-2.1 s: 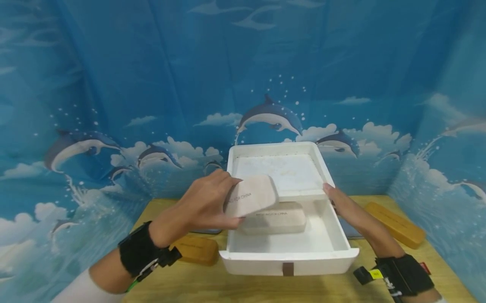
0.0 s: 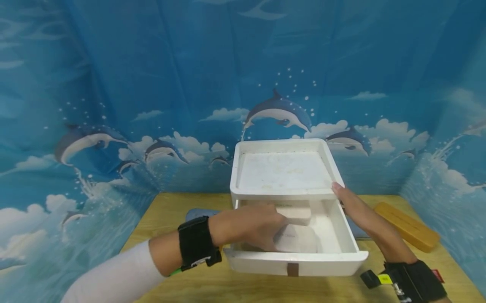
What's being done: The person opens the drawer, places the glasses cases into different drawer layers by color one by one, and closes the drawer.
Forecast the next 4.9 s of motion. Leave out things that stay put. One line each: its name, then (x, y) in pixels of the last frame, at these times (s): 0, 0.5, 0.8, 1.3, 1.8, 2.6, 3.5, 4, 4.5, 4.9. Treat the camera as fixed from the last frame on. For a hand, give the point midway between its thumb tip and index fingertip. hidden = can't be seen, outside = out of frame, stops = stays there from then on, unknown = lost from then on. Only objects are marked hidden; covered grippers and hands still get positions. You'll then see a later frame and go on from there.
beige glasses case: (282, 238) (280, 239) (280, 239) (278, 239) (278, 239) (278, 239) (278, 239) (278, 239) (277, 236) (275, 228)
left hand: (279, 246) (280, 245) (280, 246) (284, 241) (285, 251) (271, 288) (296, 288) (297, 282) (296, 278) (294, 267)

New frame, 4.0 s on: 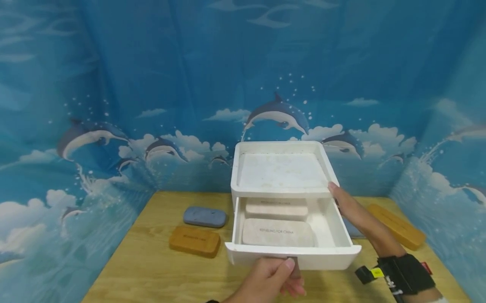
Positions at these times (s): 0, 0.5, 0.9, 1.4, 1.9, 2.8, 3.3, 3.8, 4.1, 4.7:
beige glasses case: (278, 233) (277, 231) (275, 224) (276, 216) (275, 207) hidden hidden hidden hidden hidden
white drawer with brown tab: (289, 235) (288, 234) (287, 229) (286, 223) (286, 215) (284, 208) (283, 205) stops
left hand: (297, 273) (295, 270) (293, 260) (293, 249) (291, 236) (287, 220) (287, 215) (287, 212) (287, 212) (269, 226)

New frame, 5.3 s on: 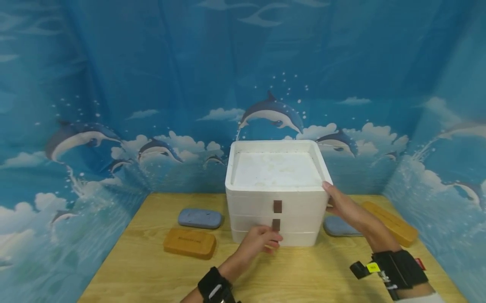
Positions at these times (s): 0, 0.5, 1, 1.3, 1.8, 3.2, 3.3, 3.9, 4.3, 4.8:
white drawer with brown tab: (276, 225) (276, 224) (276, 225) (277, 227) (278, 235) (279, 239) (279, 239) (280, 239) (280, 241) (280, 243)
left hand: (279, 236) (282, 229) (280, 228) (280, 229) (281, 240) (284, 263) (284, 264) (282, 265) (283, 269) (284, 275)

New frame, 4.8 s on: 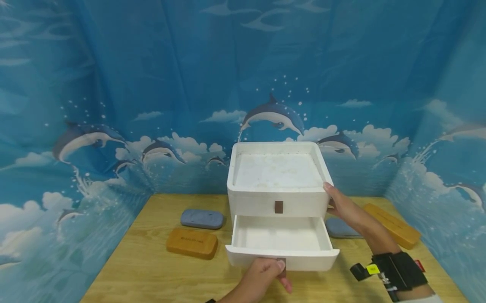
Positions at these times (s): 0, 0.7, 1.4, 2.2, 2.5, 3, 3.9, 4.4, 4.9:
left hand: (284, 275) (284, 285) (284, 289) (284, 289) (284, 290) (284, 290) (281, 299) (274, 294) (259, 261)

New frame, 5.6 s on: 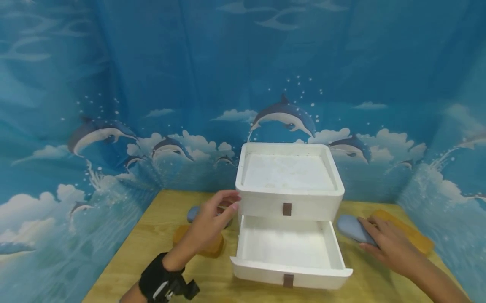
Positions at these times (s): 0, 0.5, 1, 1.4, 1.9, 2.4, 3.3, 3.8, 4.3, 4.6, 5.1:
blue glasses case: (361, 231) (363, 233) (347, 234) (320, 235) (298, 237) (287, 238) (280, 233) stops
left hand: (238, 200) (235, 181) (244, 174) stops
right hand: (358, 235) (359, 234) (344, 234) (316, 235) (292, 238) (280, 239) (276, 236) (276, 236) (281, 231) (281, 231) (300, 195)

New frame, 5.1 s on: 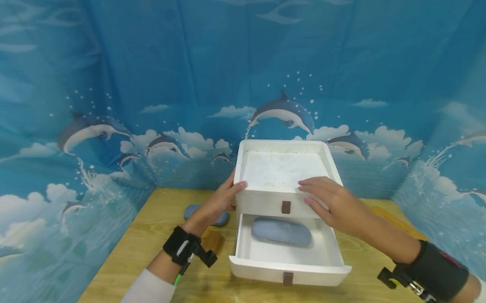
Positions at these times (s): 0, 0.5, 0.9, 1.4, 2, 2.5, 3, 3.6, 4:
left hand: (242, 171) (241, 172) (238, 177) (235, 193) (224, 205) (211, 211) (210, 216) (213, 212) (213, 211)
right hand: (300, 194) (330, 170) (332, 172) stops

